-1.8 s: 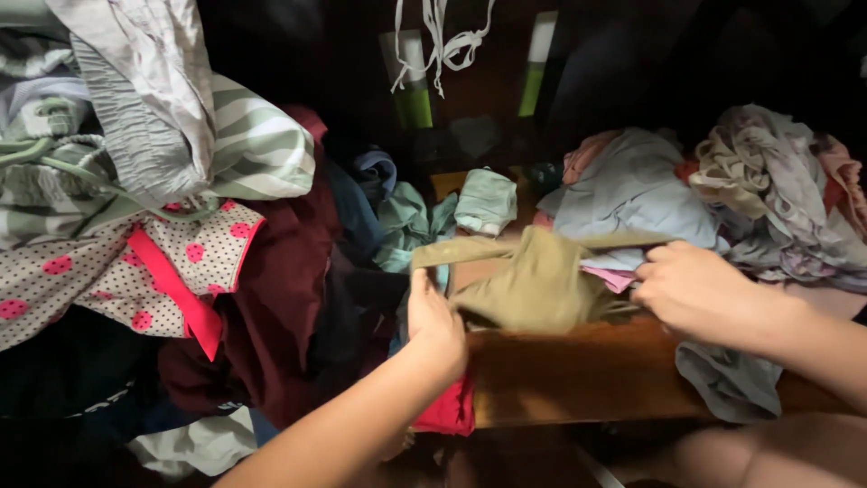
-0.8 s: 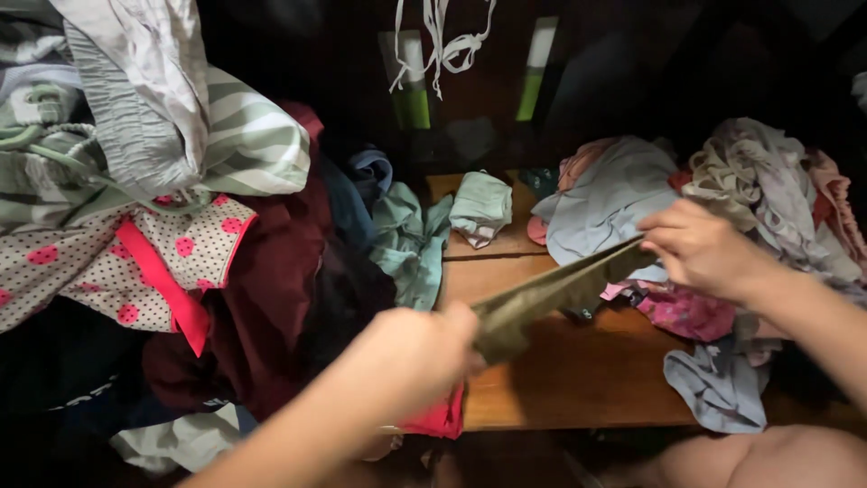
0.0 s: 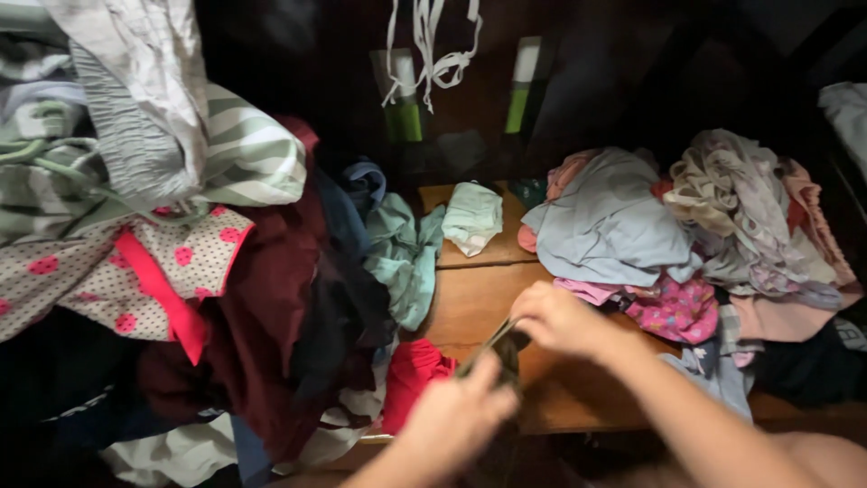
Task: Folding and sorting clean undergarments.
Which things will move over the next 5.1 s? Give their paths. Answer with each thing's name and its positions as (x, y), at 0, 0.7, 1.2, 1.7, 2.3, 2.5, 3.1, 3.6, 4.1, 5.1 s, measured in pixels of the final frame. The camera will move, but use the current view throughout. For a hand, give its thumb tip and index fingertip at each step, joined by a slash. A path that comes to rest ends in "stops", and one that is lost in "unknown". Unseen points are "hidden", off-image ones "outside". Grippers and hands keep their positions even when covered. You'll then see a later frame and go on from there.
olive green underwear: (499, 355) (511, 335) (537, 329) (500, 332) (506, 389) (533, 324) (542, 330) (525, 306) (518, 244) (507, 268)
left hand: (492, 408)/(500, 403) (470, 362)/(482, 348) (475, 344)/(493, 334) (467, 344)/(479, 329) (466, 380)/(481, 360) (502, 339)/(501, 325) (552, 318)/(559, 304) (491, 261)/(491, 252) (504, 333)/(490, 307) (494, 332)/(481, 308)
right hand: (522, 327)/(519, 323) (554, 323)/(550, 311) (617, 302)/(606, 292) (539, 317)/(528, 311) (542, 357)/(533, 348) (574, 309)/(568, 301) (542, 380)/(542, 313) (554, 303)/(533, 300) (536, 235)/(524, 233) (629, 201)/(636, 178)

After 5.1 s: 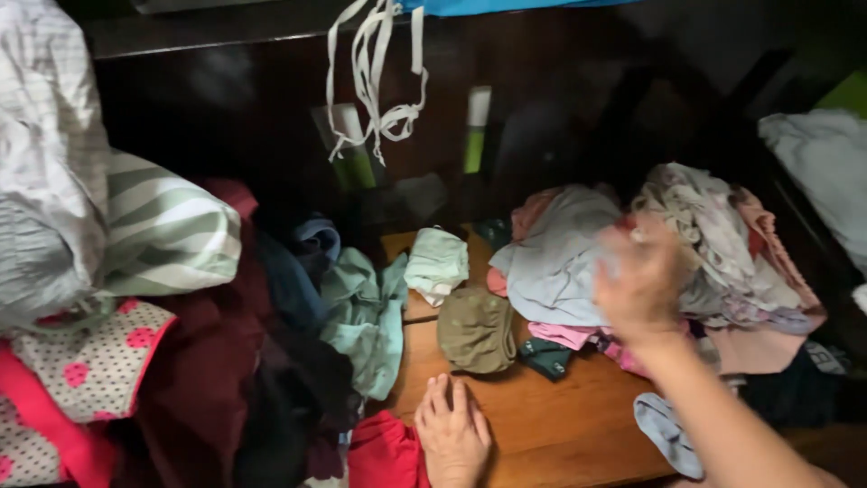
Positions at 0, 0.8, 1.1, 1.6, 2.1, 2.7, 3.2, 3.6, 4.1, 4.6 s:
cream underwear: (675, 224) (506, 410) (517, 420) (519, 419) (519, 418) (560, 446) (543, 416) (511, 408) (486, 425) (498, 407)
left hand: (473, 404)/(457, 379) (474, 416)/(460, 385) (480, 412)/(460, 384) (480, 414)/(461, 388) (481, 413)/(462, 383) (466, 390)/(461, 371) (503, 412)/(479, 362) (478, 380)/(460, 368) (392, 425)/(391, 414) (380, 437)/(370, 437)
right hand: (602, 260)/(607, 237) (542, 450)/(517, 417) (538, 450)/(529, 427) (537, 443)/(530, 427) (541, 452)/(532, 426) (584, 361)/(558, 386) (575, 350)/(527, 339) (489, 470)/(483, 403) (562, 426)/(554, 413) (600, 438)/(585, 424)

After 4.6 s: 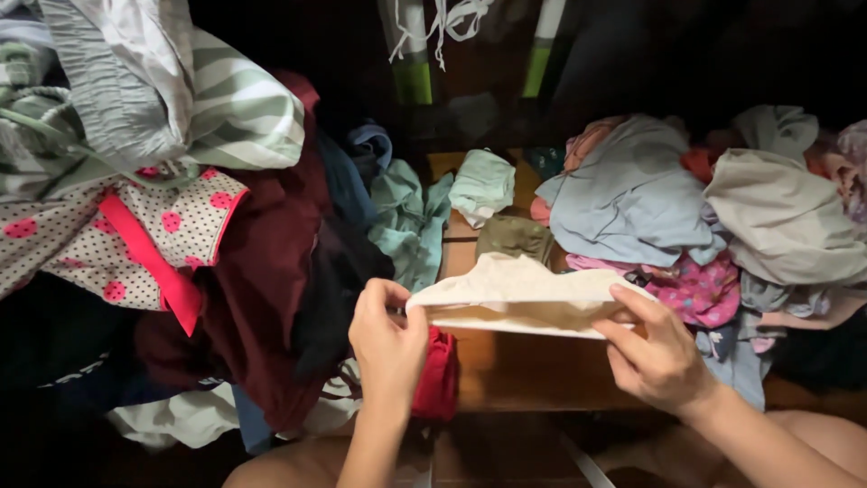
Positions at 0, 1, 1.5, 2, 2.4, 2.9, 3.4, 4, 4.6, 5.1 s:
cream underwear: (522, 298) (594, 382) (593, 321) (527, 294) (512, 274) (525, 266) (510, 247) (481, 177) (487, 169) (482, 175)
white underwear: (783, 217) (783, 217) (783, 217) (783, 217) (783, 217) (783, 217) (783, 217) (783, 217) (783, 217) (802, 207)
left hand: (413, 303)/(404, 302) (491, 429)/(488, 415) (554, 389)/(567, 379) (511, 263)/(516, 266) (473, 209)/(494, 219) (502, 241)/(484, 221) (543, 277)/(541, 261) (507, 313)/(494, 289) stops
right hand: (615, 337)/(603, 321) (683, 330)/(690, 330) (613, 270)/(596, 268) (542, 330)/(554, 277) (567, 296)/(549, 277) (556, 272)/(536, 259) (550, 243)/(530, 242) (494, 164)/(509, 152) (444, 221)/(449, 173) (703, 180)/(734, 155)

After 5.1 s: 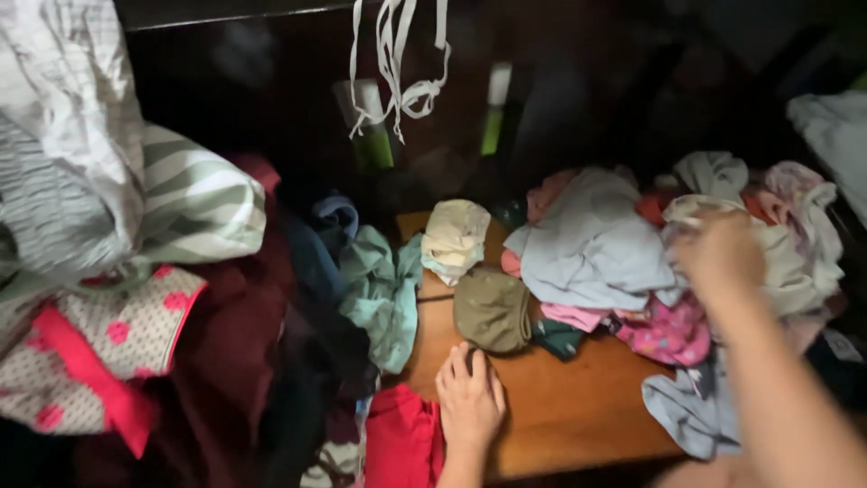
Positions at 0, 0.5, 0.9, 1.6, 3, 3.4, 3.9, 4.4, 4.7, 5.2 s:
white underwear: (761, 258) (715, 291) (515, 366) (562, 362) (546, 330) (493, 324) (496, 332) (485, 345) (513, 286) (494, 303)
left hand: (490, 372)/(476, 349) (522, 320)/(528, 307) (478, 373)/(468, 374) (512, 342)/(497, 323) (567, 432)/(585, 414) (477, 286)/(464, 270) (475, 271)/(489, 246) (524, 350)/(512, 324) (583, 412)/(584, 370) (498, 344)/(495, 305)

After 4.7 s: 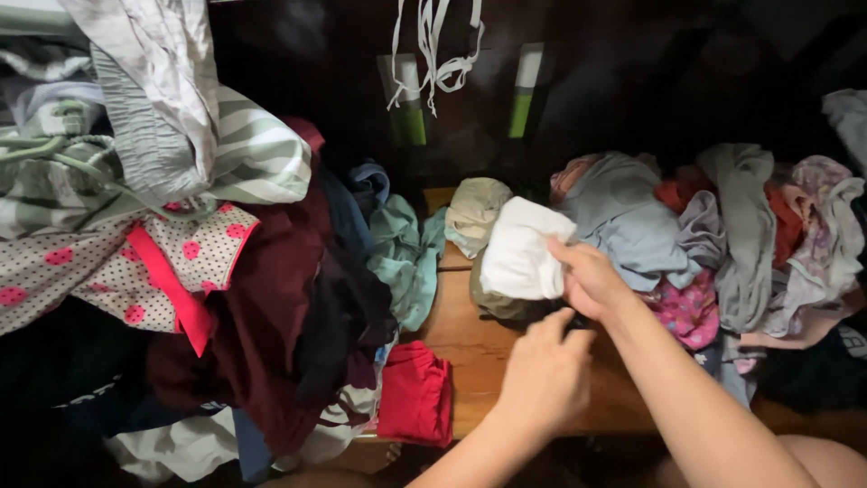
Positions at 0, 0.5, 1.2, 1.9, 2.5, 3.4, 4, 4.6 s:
white underwear: (524, 251) (507, 269) (519, 293) stops
lavender underwear: (700, 230) (700, 230) (709, 202) (589, 337) (536, 336) (525, 317) (581, 297) (527, 258)
left hand: (581, 362)/(585, 324) (510, 312)/(509, 276) (617, 276)/(590, 237) (542, 399)/(532, 389) (478, 383)/(499, 354) (457, 302)/(441, 318) (516, 372)/(527, 363) (492, 276)/(501, 267)
right hand: (545, 244)/(528, 251) (610, 242)/(625, 225) (783, 191)/(764, 176) (536, 333)/(542, 317) (574, 372)/(559, 351) (592, 299)/(593, 286) (636, 216)/(619, 208) (569, 215)/(564, 222)

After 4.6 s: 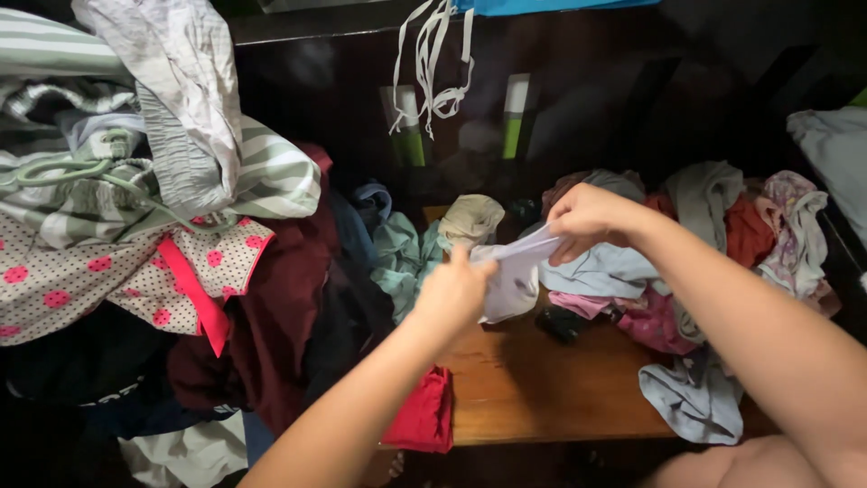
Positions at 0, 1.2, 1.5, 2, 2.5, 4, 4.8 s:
lavender underwear: (515, 268) (517, 300) (511, 276) (467, 209) (468, 217) stops
light grey underwear: (704, 206) (704, 206) (704, 206) (704, 206) (700, 208) (500, 314) (579, 344)
left hand: (483, 285)/(491, 277) (500, 306)/(498, 295) (536, 341)/(534, 297) (492, 215)/(486, 196) (495, 235)/(477, 208) (491, 386)/(497, 366) (506, 412)/(516, 397)
right hand: (553, 229)/(549, 236) (531, 297)/(510, 295) (516, 270)/(510, 270) (487, 208)/(486, 204) (677, 242)/(706, 230) (546, 340)/(532, 329) (618, 263)/(615, 258)

